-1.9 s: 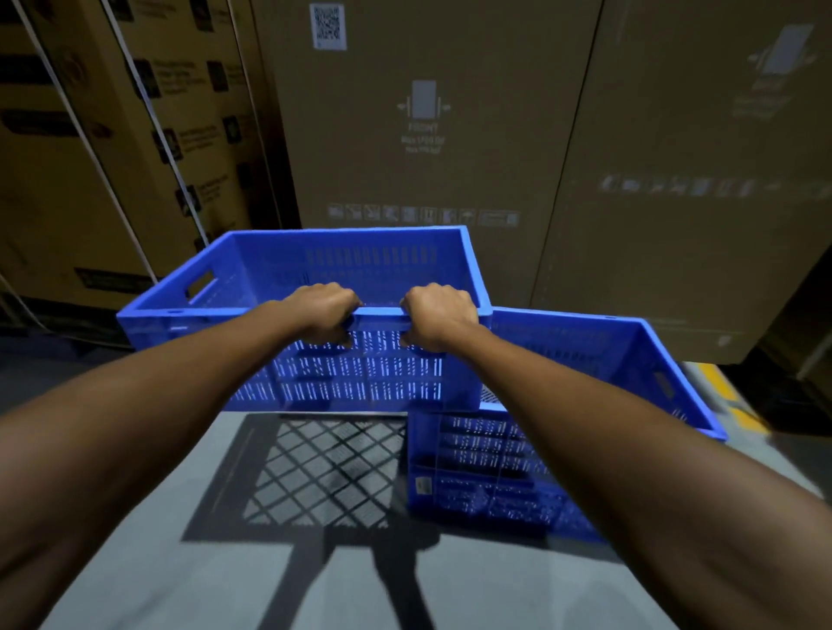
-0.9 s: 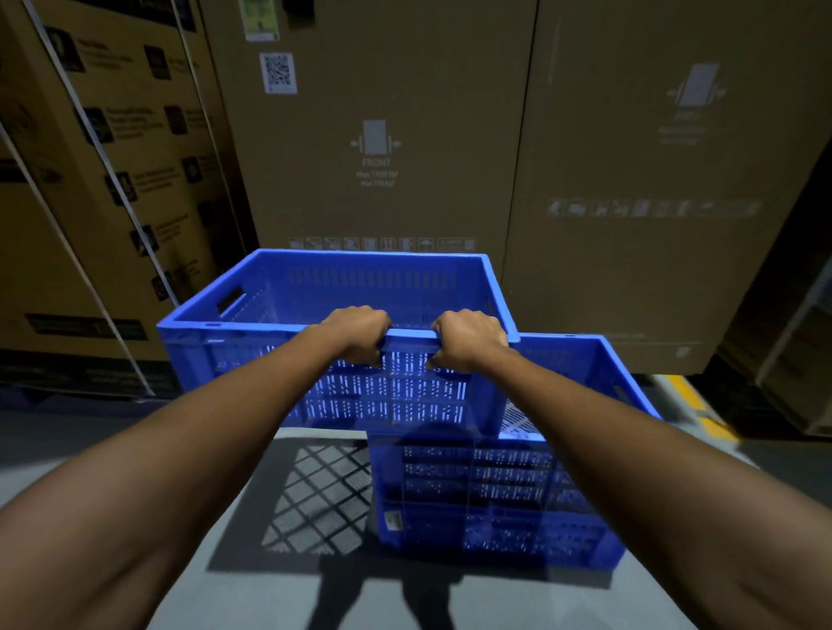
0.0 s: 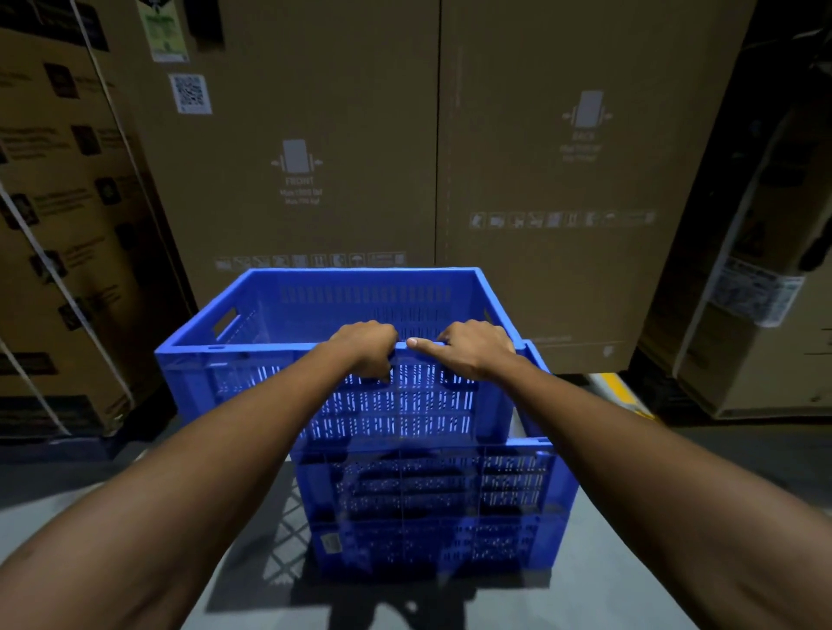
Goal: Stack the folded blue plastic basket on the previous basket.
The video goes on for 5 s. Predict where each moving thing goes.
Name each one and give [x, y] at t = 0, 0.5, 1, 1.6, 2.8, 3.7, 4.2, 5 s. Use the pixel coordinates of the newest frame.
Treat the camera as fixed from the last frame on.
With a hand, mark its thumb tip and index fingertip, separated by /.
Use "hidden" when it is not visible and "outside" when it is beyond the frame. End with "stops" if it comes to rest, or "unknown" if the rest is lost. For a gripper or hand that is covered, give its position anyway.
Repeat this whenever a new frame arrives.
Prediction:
blue plastic basket: [351, 351] [386, 353] [439, 351] [444, 354] [434, 351] [427, 342] stops
left hand: [389, 379]/[387, 357] [425, 376]/[421, 355] [476, 376]/[475, 355] [496, 382]/[489, 343] [433, 328]/[415, 329] outside unknown
right hand: [410, 342]/[455, 364] [445, 343]/[493, 362] [500, 338]/[547, 362] [534, 325]/[542, 345] [464, 320]/[478, 343] outside unknown

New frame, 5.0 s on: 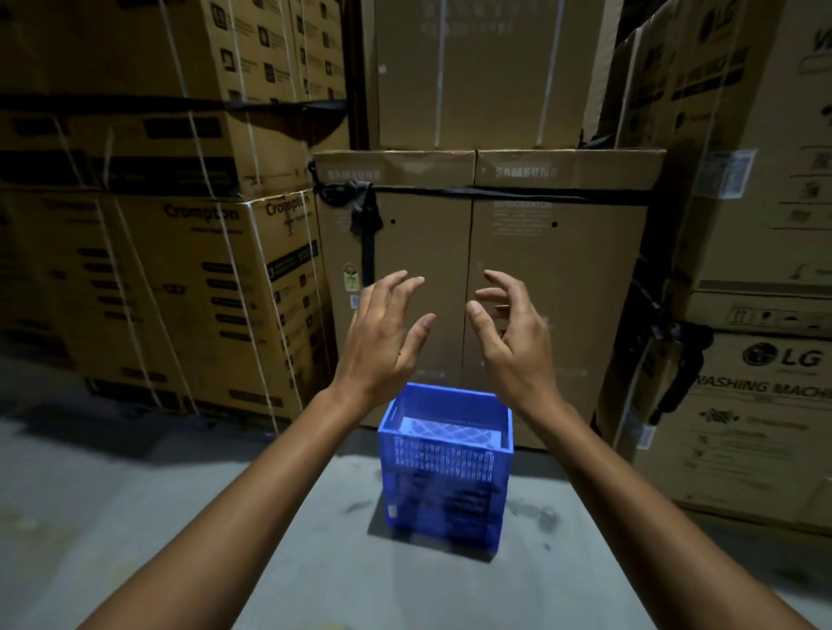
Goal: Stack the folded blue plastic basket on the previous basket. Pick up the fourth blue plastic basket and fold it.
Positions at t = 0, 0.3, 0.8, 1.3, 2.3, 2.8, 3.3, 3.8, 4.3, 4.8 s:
left hand: [430, 314]/[421, 279] [409, 385]/[387, 326] unknown
right hand: [473, 303]/[485, 271] [466, 384]/[476, 330] unknown

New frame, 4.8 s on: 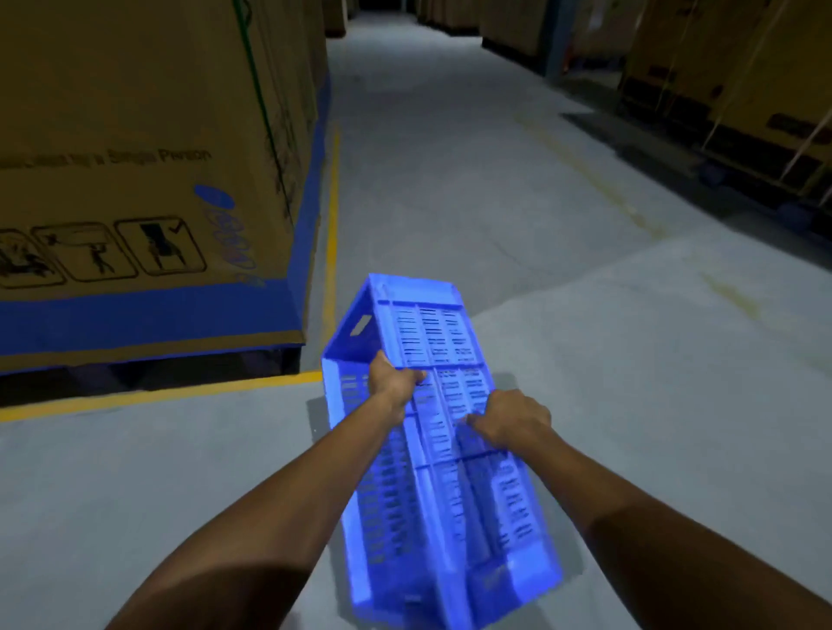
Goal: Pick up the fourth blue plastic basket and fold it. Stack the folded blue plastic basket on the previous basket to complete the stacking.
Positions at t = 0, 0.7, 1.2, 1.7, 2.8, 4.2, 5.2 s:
blue plastic basket: [429, 448] [484, 21] outside hidden hidden outside outside

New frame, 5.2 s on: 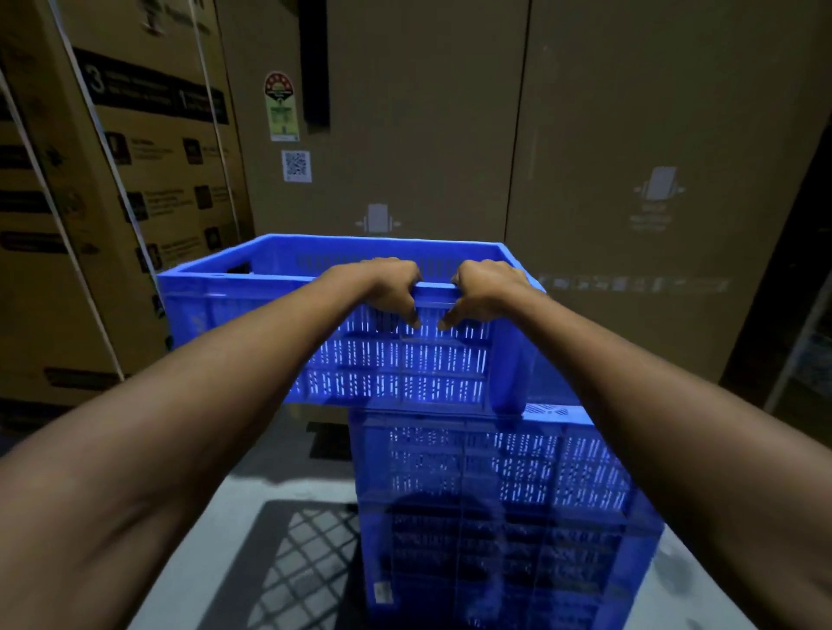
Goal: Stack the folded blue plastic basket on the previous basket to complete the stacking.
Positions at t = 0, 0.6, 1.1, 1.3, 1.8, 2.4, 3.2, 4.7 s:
blue plastic basket: [358, 322] [454, 325] [522, 326] [525, 326] [520, 328] [517, 329] [513, 319] [515, 278]
left hand: [419, 324]/[409, 304] [525, 331]/[511, 303] [603, 334]/[586, 304] [612, 334]/[589, 302] [503, 270]/[465, 269] [498, 268]/[469, 274] [497, 270]/[469, 259] [548, 287]/[530, 281]
right hand: [436, 328]/[464, 301] [535, 274]/[571, 306] [639, 277]/[654, 299] [643, 276]/[655, 298] [579, 268]/[588, 279] [582, 266]/[590, 291] [518, 270]/[534, 285] [552, 292]/[561, 303]

